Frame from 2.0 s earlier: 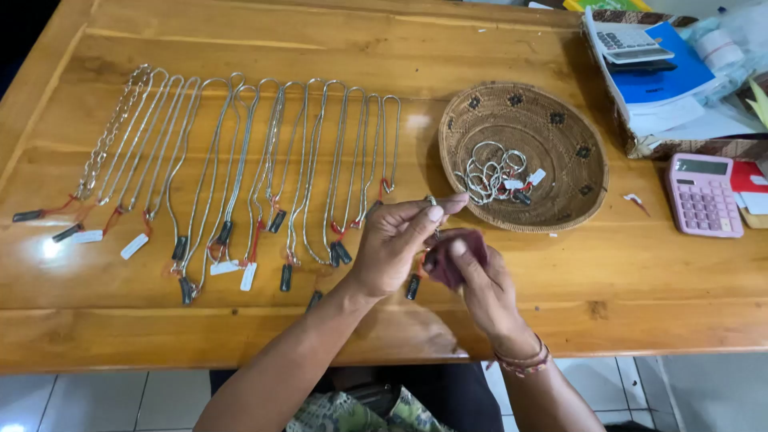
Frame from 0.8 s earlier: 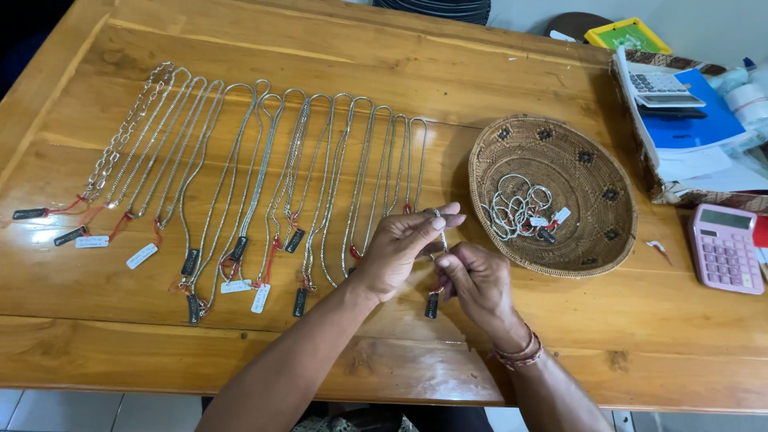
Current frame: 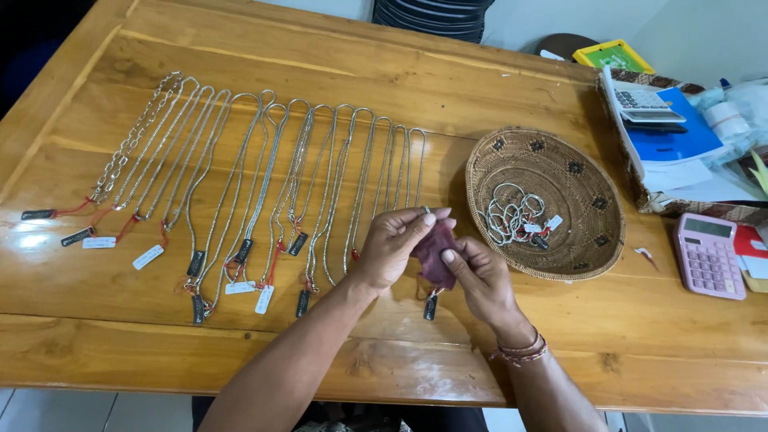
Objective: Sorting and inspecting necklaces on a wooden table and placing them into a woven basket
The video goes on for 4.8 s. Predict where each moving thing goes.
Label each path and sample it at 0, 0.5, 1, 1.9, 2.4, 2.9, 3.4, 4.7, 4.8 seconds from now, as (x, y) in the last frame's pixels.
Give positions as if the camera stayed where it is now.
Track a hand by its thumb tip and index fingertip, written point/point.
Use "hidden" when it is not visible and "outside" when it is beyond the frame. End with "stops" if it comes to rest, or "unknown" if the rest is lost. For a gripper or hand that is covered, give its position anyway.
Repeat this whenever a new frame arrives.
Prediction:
short silver chain with tags: (430, 218) (426, 228) (431, 233) (442, 234) (430, 243) (434, 253) (437, 258) (422, 275) (435, 247)
maroon polishing cloth: (437, 253) (437, 260) (438, 265) (440, 264) (433, 267) (437, 270) (444, 284) (434, 264) (433, 274)
left hand: (437, 220)/(448, 215) (442, 238)/(444, 217) (441, 241)/(445, 220) (447, 234)/(459, 227) (438, 221)/(451, 220) (448, 232)/(463, 234) (440, 222)/(458, 226) (443, 226)/(451, 236) (442, 229)/(450, 244)
right hand: (443, 256)/(441, 263) (442, 271)/(447, 265) (447, 270)/(452, 264) (447, 250)/(443, 264) (438, 258)/(433, 278) (436, 257)/(430, 278) (445, 258)/(437, 281) (434, 260)/(435, 269) (430, 269)/(430, 280)

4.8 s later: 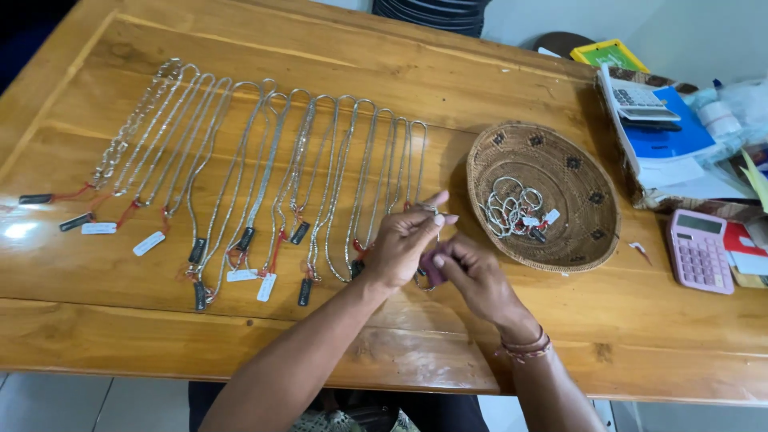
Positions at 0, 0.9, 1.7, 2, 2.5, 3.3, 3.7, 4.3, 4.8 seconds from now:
short silver chain with tags: (437, 238) (454, 262) (451, 306) (450, 301) (445, 297) (444, 297) (445, 312) (448, 306) (438, 310)
maroon polishing cloth: (434, 264) (508, 269) (481, 320) (450, 326) (452, 333) (445, 338) (440, 348) (438, 340) (436, 355)
left hand: (444, 220)/(452, 234) (429, 242)/(430, 258) (442, 282)/(463, 272) (448, 296)/(463, 280) (453, 292)/(468, 293) (459, 303)/(474, 294) (451, 297)/(463, 299) (449, 294)/(460, 290) (443, 293)/(448, 280)
right hand: (432, 259)/(432, 271) (510, 253)/(496, 265) (488, 316)/(489, 293) (453, 319)/(450, 313) (456, 318)/(452, 344) (451, 320)/(441, 326) (449, 333)/(439, 332) (444, 328)/(434, 323) (440, 337)/(431, 353)

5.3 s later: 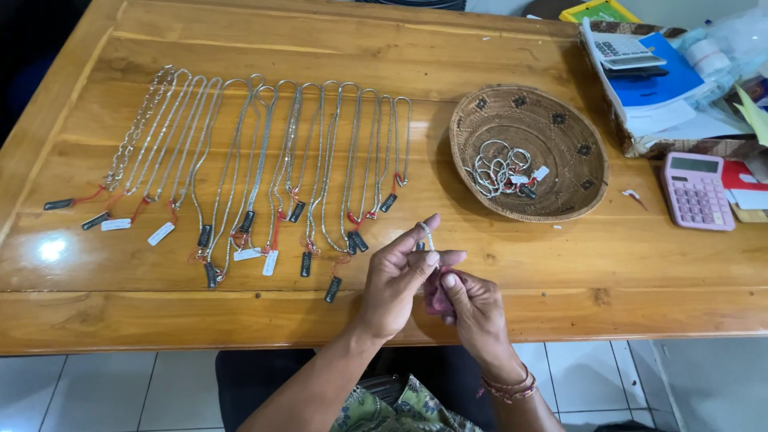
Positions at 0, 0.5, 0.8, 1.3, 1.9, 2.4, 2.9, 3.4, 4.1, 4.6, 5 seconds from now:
short silver chain with tags: (431, 246) (431, 248) (429, 250) (432, 260) (429, 260) (424, 254) (423, 250) (420, 261) (427, 257) (419, 259) (414, 262)
maroon polishing cloth: (438, 294) (438, 298) (440, 293) (429, 295) (429, 304) (432, 298) (428, 297) (421, 296) (439, 294) (425, 299) (420, 293)
left hand: (436, 257)/(435, 217) (438, 263)/(428, 218) (433, 259)/(430, 223) (434, 253)/(446, 247) (432, 260)/(442, 251) (436, 267)/(435, 232) (435, 264)/(433, 231) (426, 256)/(428, 229) (440, 271)/(431, 227) (427, 260)/(417, 215) (416, 252)/(406, 212)
right hand: (448, 276)/(438, 301) (443, 285)/(436, 300) (448, 278)/(437, 301) (434, 296)/(426, 301) (432, 291)/(426, 305) (438, 279)/(427, 300) (435, 291)/(426, 304) (433, 298)/(423, 300) (439, 294)/(427, 303) (426, 297)/(420, 303) (429, 291)/(424, 311)

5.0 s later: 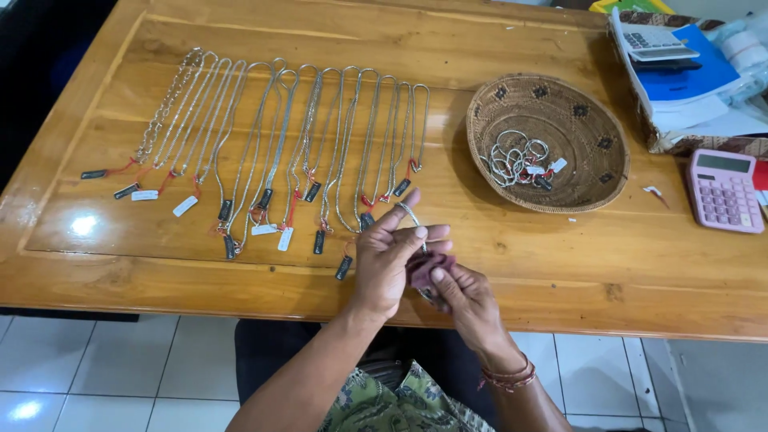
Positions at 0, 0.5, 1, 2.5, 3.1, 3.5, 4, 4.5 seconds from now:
short silver chain with tags: (422, 241) (408, 236) (411, 239) (413, 249) (411, 254) (408, 250) (412, 250) (420, 240)
maroon polishing cloth: (427, 272) (422, 265) (427, 266) (429, 286) (419, 302) (418, 301) (419, 287) (430, 274)
left hand: (425, 231)/(417, 191) (410, 224)/(400, 186) (413, 227)/(400, 186) (414, 232)/(403, 192) (407, 221)/(405, 184) (405, 220)/(407, 187) (412, 232)/(417, 197) (423, 244)/(429, 205)
right hand: (437, 271)/(430, 290) (428, 273)/(423, 285) (430, 275)/(419, 280) (415, 284)/(409, 287) (420, 304)/(403, 303) (413, 301)/(405, 300) (416, 275)/(411, 295) (431, 271)/(419, 286)

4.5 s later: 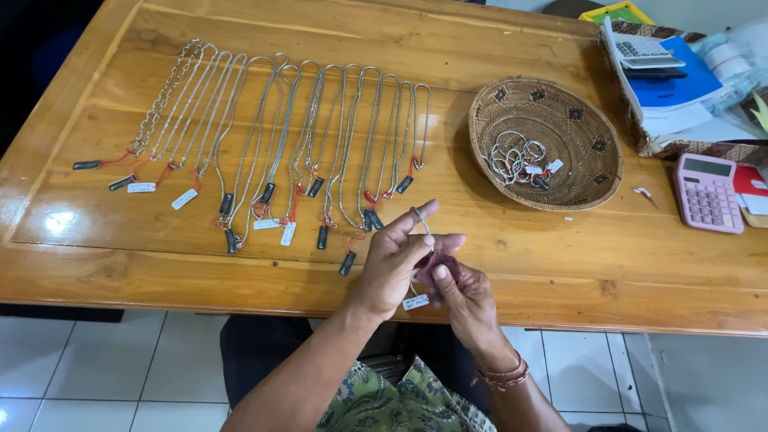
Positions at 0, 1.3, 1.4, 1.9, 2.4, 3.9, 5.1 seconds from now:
short silver chain with tags: (428, 238) (428, 250) (429, 253) (435, 257) (437, 241) (436, 259) (443, 266)
maroon polishing cloth: (437, 271) (431, 289) (430, 289) (433, 288) (434, 286) (457, 275) (457, 288)
left hand: (433, 241)/(438, 203) (434, 227)/(457, 225) (436, 226)/(458, 226) (445, 235)/(466, 233) (453, 241)/(467, 255) (448, 235)/(468, 238) (451, 243)/(472, 242)
right hand: (438, 268)/(426, 283) (433, 272)/(421, 279) (433, 276)/(422, 283) (437, 273)/(424, 281) (441, 273)/(427, 285) (449, 272)/(440, 290) (452, 269)/(441, 298)

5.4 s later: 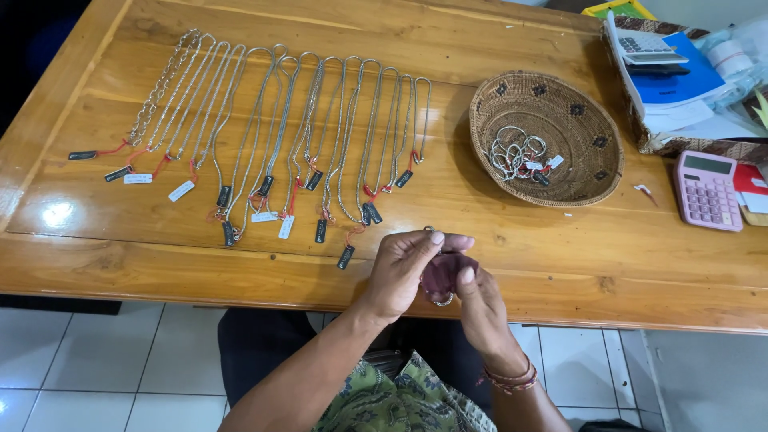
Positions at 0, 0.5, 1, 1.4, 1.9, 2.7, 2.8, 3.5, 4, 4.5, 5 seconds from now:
short silver chain with tags: (442, 300) (429, 285) (435, 236) (437, 254) (433, 231) (436, 233) (435, 233) (439, 251) (437, 253) (437, 249) (437, 247)
left hand: (445, 234)/(466, 236) (448, 240)/(468, 241) (460, 236)/(461, 270) (445, 235)/(467, 236) (449, 232)/(471, 235) (455, 236)/(475, 247) (453, 229)/(470, 247) (439, 221)/(470, 247) (428, 225)/(473, 244) (431, 224)/(475, 244) (424, 220)/(471, 231)
right hand: (463, 262)/(432, 285) (449, 264)/(436, 278) (445, 262)/(435, 278) (442, 266)/(434, 281) (450, 262)/(441, 279) (448, 261)/(439, 274) (453, 260)/(444, 283) (442, 265)/(431, 274) (445, 269)/(435, 291) (442, 263)/(427, 270) (440, 270)/(430, 266)

